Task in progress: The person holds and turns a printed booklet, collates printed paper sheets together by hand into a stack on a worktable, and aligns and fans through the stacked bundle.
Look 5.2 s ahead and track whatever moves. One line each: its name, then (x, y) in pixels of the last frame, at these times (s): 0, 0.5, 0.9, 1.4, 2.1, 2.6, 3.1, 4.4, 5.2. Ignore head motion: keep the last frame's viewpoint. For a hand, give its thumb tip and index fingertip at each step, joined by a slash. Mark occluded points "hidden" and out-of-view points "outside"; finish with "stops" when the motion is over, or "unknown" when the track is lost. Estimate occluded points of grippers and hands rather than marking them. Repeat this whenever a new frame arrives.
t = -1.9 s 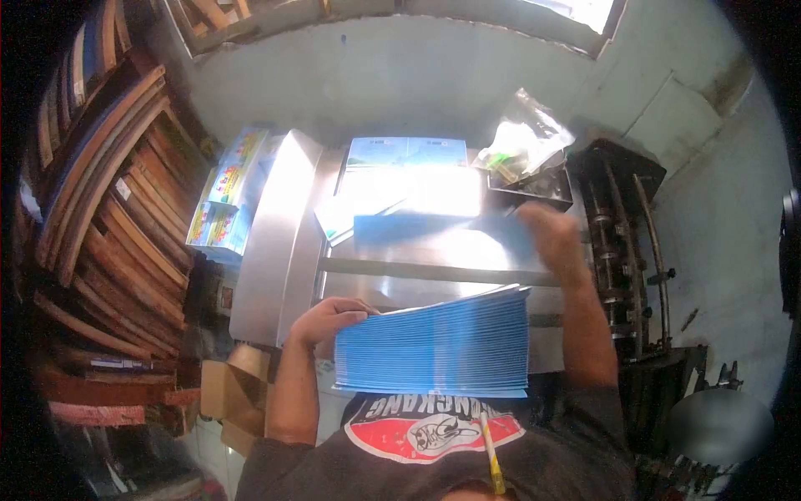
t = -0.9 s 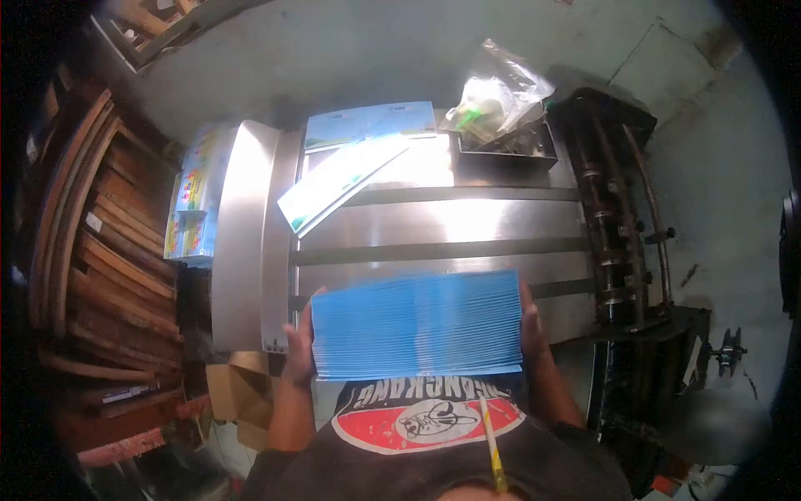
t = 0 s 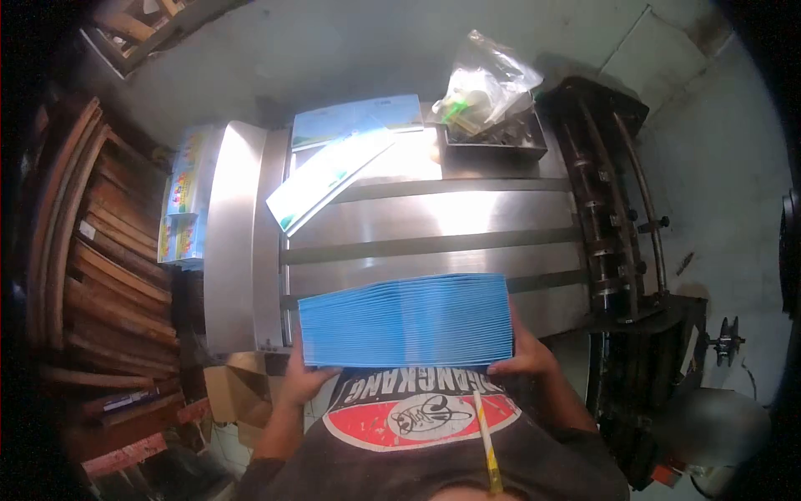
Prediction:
stack of blue folded booklets: (405, 322) (401, 310) (402, 305) (402, 304) (406, 317) (417, 334) (405, 324) (393, 320) (399, 323)
blue printed booklet: hidden hidden hidden hidden (410, 316) (397, 252) (368, 181) stops
left hand: (340, 373)/(311, 319) (344, 359)/(320, 317) (350, 349)/(334, 325) (350, 340)/(323, 311) (346, 343)/(322, 317) (348, 347)/(332, 324) (338, 347)/(317, 322) (347, 350)/(314, 313) (345, 348)/(318, 315)
right hand: (491, 379)/(498, 289) (479, 362)/(495, 290) (470, 345)/(491, 266) (471, 346)/(483, 299) (457, 339)/(462, 324) (508, 283)/(512, 275) (423, 180)/(428, 158) (427, 312)/(432, 303) (421, 285)/(424, 274)

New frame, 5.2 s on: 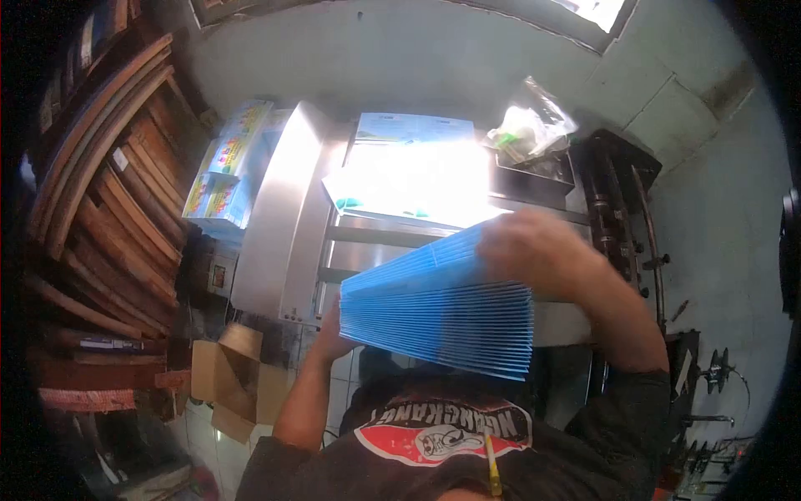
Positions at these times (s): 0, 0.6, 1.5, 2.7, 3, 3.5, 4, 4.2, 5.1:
stack of blue folded booklets: (438, 311) (443, 304) (445, 320) (448, 289) (452, 286) (456, 286) (449, 288) (446, 290) (443, 321)
blue printed booklet: (432, 256) (431, 238) (434, 240) stops
blue printed booklet: hidden hidden hidden hidden hidden hidden (439, 331) (448, 316) (424, 219)
left hand: (380, 328)/(360, 291) (375, 323)/(360, 293) (373, 332)/(362, 300) (383, 326)/(367, 301) (387, 328)/(371, 301) (386, 323)/(371, 300) (382, 324)/(370, 305) (382, 336)/(368, 307) (370, 338)/(362, 316)
right hand: (492, 253)/(494, 245) (468, 219)/(464, 188) (469, 251)/(463, 245) (491, 356)/(508, 304) (493, 350)/(504, 318) (500, 342)/(503, 332) (496, 341)/(502, 336) (530, 307)/(532, 302) (454, 245)/(428, 211)

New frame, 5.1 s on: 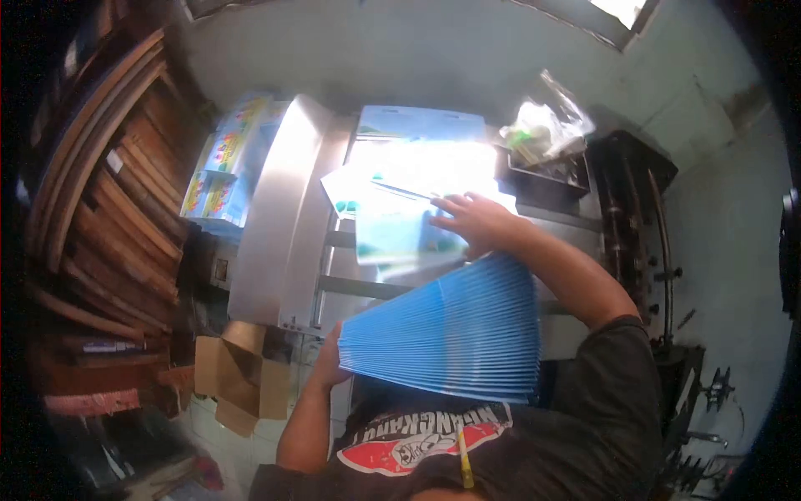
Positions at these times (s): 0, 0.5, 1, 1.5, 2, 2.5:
stack of blue folded booklets: (444, 334) (450, 330) (450, 320) stops
blue printed booklet: (428, 224) (430, 196) stops
left hand: (368, 351)/(361, 327) (383, 337)/(373, 319) (389, 334)/(378, 307) (389, 337)/(379, 310) (388, 351)/(388, 328) (386, 352)/(385, 328)
right hand: (459, 255)/(432, 218) (484, 372)/(479, 287) (485, 342)/(491, 291) (522, 362)/(545, 301) (504, 370)/(534, 315) (505, 370)/(534, 318)

